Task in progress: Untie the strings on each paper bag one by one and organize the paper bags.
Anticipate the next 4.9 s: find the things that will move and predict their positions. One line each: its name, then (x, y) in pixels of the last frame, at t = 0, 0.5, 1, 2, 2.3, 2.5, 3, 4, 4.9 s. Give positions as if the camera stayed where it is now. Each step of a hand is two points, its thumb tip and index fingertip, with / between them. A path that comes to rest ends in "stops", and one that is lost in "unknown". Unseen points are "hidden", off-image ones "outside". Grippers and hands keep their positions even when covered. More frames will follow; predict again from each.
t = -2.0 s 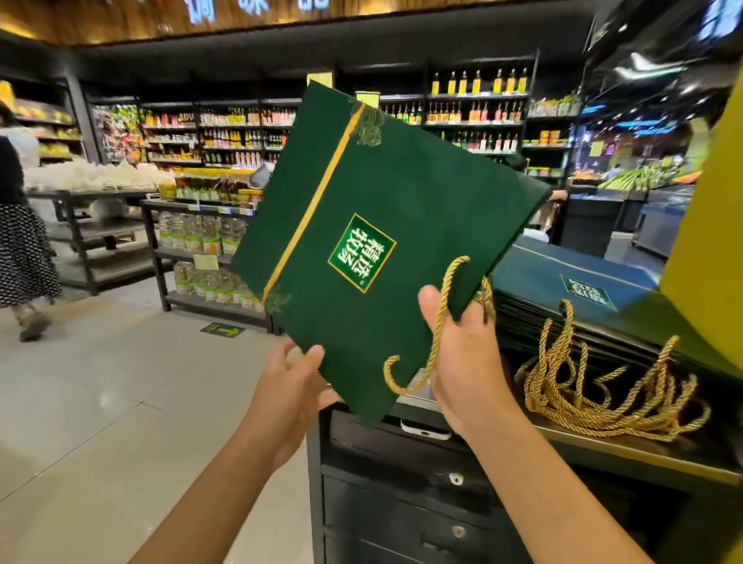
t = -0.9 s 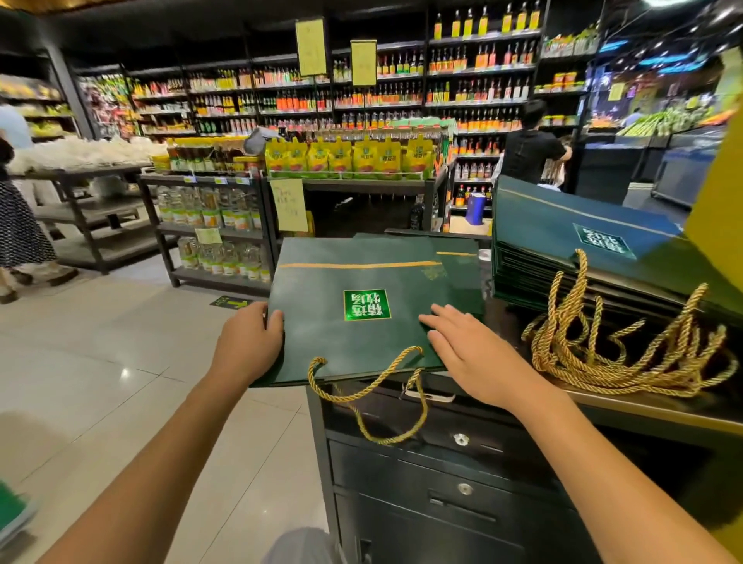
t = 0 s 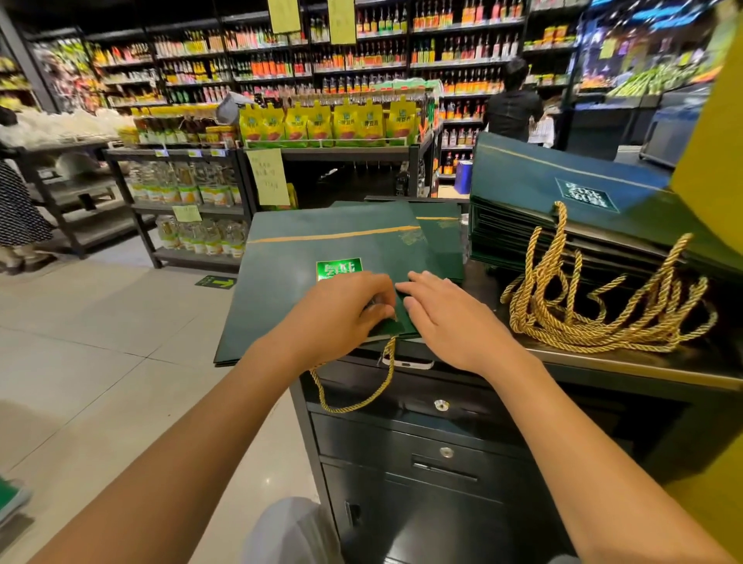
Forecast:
green paper bag with gold rope handles: (331, 267) (334, 265) (336, 274) (331, 275) (334, 273) (337, 274) (319, 273) (465, 105) (578, 188)
left hand: (391, 301)/(391, 306) (366, 278)/(369, 286) (274, 329)/(297, 326) (233, 268)/(263, 297) (268, 291)/(254, 264) (279, 300)/(253, 275) (248, 309)/(225, 279) (360, 108)/(355, 90) (540, 142)/(524, 125)
right hand: (409, 296)/(396, 281) (410, 295)/(396, 284) (408, 294)/(394, 282) (408, 294)/(394, 280) (403, 297)/(400, 275) (401, 301)/(411, 266) (391, 284)/(409, 244) (574, 104)/(596, 83) (637, 154)/(650, 147)

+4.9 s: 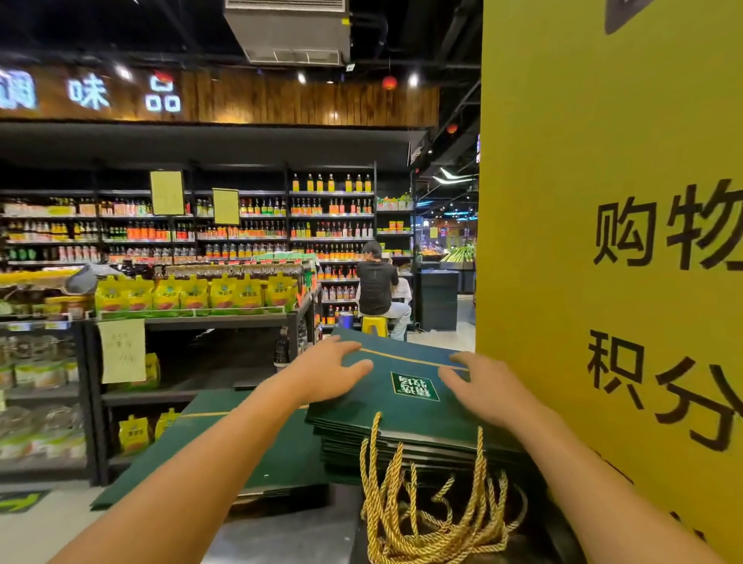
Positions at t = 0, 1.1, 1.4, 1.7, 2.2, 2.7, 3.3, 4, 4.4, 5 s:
green paper bag with gold rope handles: (209, 442) (209, 442) (209, 442) (209, 442) (214, 449) (179, 509) (179, 557) outside outside outside
left hand: (372, 360)/(362, 340) (365, 370)/(358, 371) (246, 396)/(247, 400) (156, 464)/(148, 471) (126, 492)/(121, 495) outside/(74, 560) outside outside (180, 558)/(206, 555) outside
right hand: (440, 366)/(450, 354) (415, 384)/(420, 376) (288, 372)/(298, 376) (232, 442)/(244, 440) (273, 468)/(301, 457) (273, 537)/(287, 511) outside/(299, 540) outside outside (263, 562)/outside

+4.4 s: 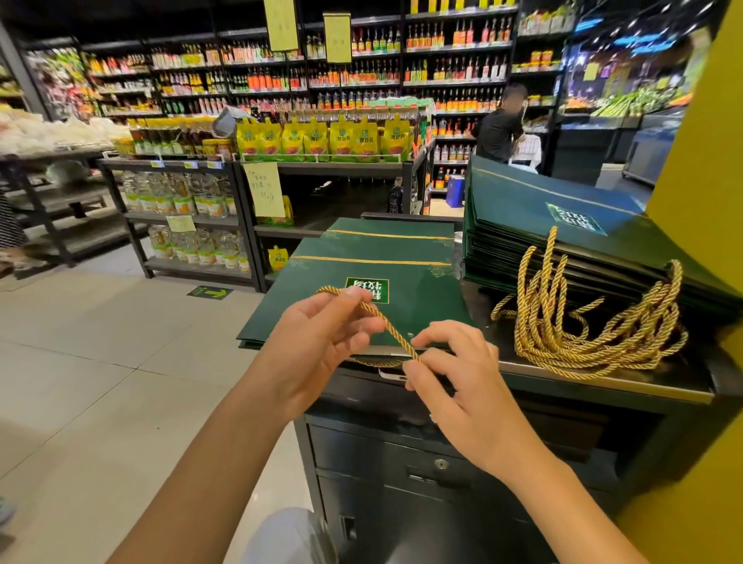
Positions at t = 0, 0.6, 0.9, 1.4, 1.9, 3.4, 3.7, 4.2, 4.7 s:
green paper bag with gold rope handles: (366, 290) (361, 292) (359, 296) (357, 298) (351, 301) (351, 302) (350, 301) (356, 299) (345, 280)
left hand: (361, 289)/(375, 298) (391, 356)/(386, 325) (383, 355)/(383, 328) (382, 340)/(384, 332) (379, 315)/(382, 310) (399, 345)/(392, 355) (386, 345)/(376, 356) (273, 318)/(260, 318) (244, 273)/(264, 276)
right hand: (412, 361)/(406, 384) (413, 320)/(409, 322) (416, 319)/(411, 321) (407, 324)/(405, 326) (413, 334)/(405, 317) (412, 312)/(402, 312) (413, 326)/(402, 319) (404, 320)/(398, 315) (367, 312)/(332, 259)

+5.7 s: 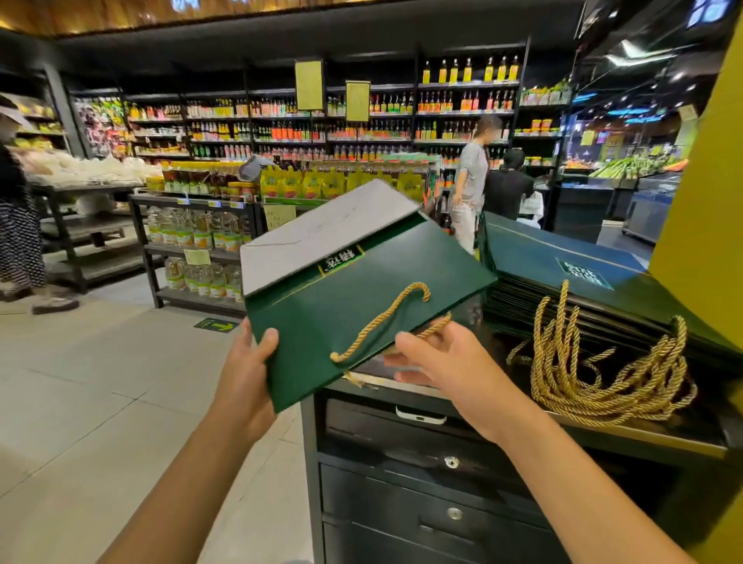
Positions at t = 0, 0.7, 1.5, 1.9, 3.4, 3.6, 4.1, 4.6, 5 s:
green paper bag with gold rope handles: (354, 285) (367, 334) (369, 331) (368, 333) (370, 331) (368, 334) (370, 324) (368, 242) (398, 232)
left hand: (277, 330)/(281, 305) (290, 337)/(289, 332) (425, 372)/(425, 373) (393, 303)/(396, 309) (300, 308)/(314, 310) (318, 327)/(329, 342) (286, 346)/(287, 339) (311, 273)/(329, 275) (355, 322)/(370, 314)
right hand: (400, 337)/(391, 332) (434, 356)/(423, 337) (438, 355)/(427, 341) (438, 355)/(426, 339) (439, 355)/(426, 339) (439, 354)/(426, 338) (365, 395)/(374, 327) (419, 298)/(402, 253) (441, 249)/(447, 244)

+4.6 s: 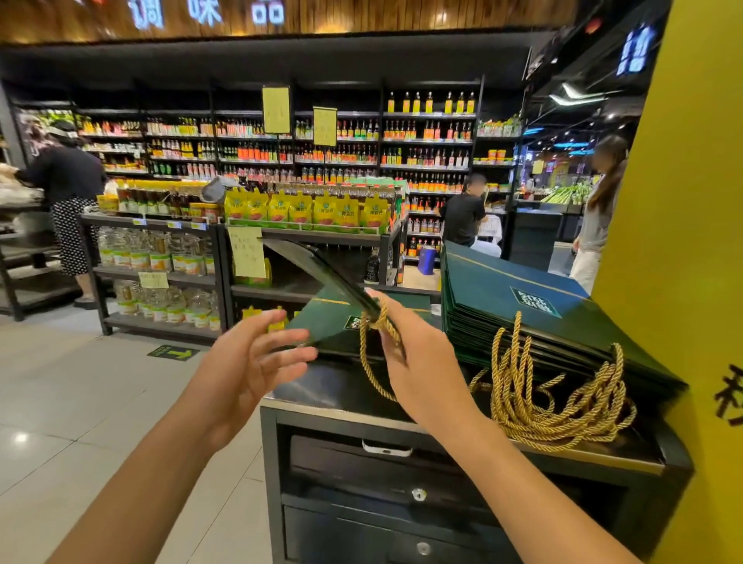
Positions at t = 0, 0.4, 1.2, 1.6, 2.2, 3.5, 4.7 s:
green paper bag with gold rope handles: (331, 279) (360, 269) (316, 355) (330, 359) stops
left hand: (273, 311)/(291, 311) (319, 358)/(334, 349) (235, 376)/(240, 360) (254, 365)/(252, 367) (378, 387)/(384, 377) (285, 403)/(307, 402) (269, 343)/(279, 354)
right hand: (382, 333)/(365, 290) (401, 287)/(407, 283) (411, 387)/(407, 417) (395, 376)/(383, 359) (398, 382)/(384, 370) (400, 381)/(385, 379) (398, 383)/(385, 373)

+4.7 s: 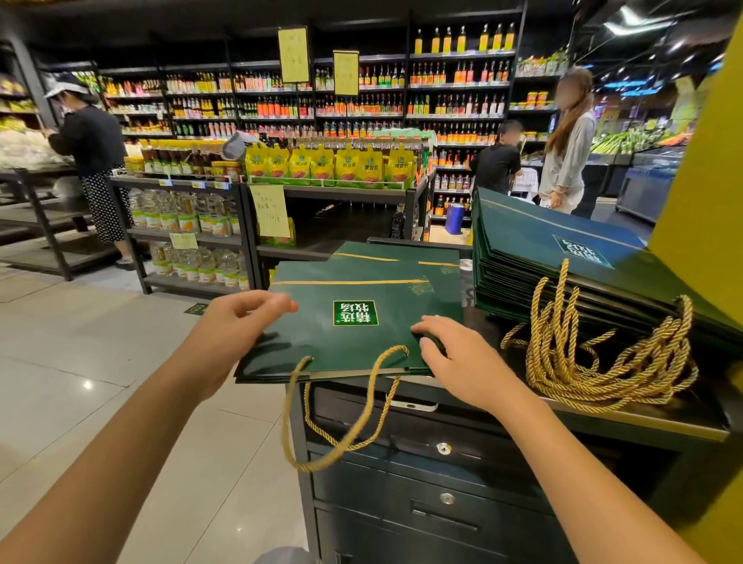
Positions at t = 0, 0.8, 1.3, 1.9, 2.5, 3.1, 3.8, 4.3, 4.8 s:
green paper bag with gold rope handles: (353, 313) (334, 304) (359, 179) (587, 195) (593, 228) (567, 262) (571, 238) stops
green paper bag with gold rope handles: (412, 261) (412, 261) (412, 261) (412, 261) (412, 261) (412, 261) (412, 261) (412, 261) (345, 222)
left hand: (287, 293)/(298, 305) (271, 341)/(257, 306) (283, 216)/(274, 189) (488, 204)/(481, 191) (535, 201)/(521, 199) (534, 260)/(526, 235) (452, 212)/(450, 219) (314, 274)/(311, 272) (302, 297)/(303, 298)
right hand: (424, 337)/(410, 327) (405, 324)/(421, 283) (456, 205)/(473, 177) (664, 232)/(685, 226) (621, 230)/(628, 224) (586, 266)/(601, 251) (526, 207)/(531, 215) (374, 263)/(387, 270) (407, 300)/(422, 296)

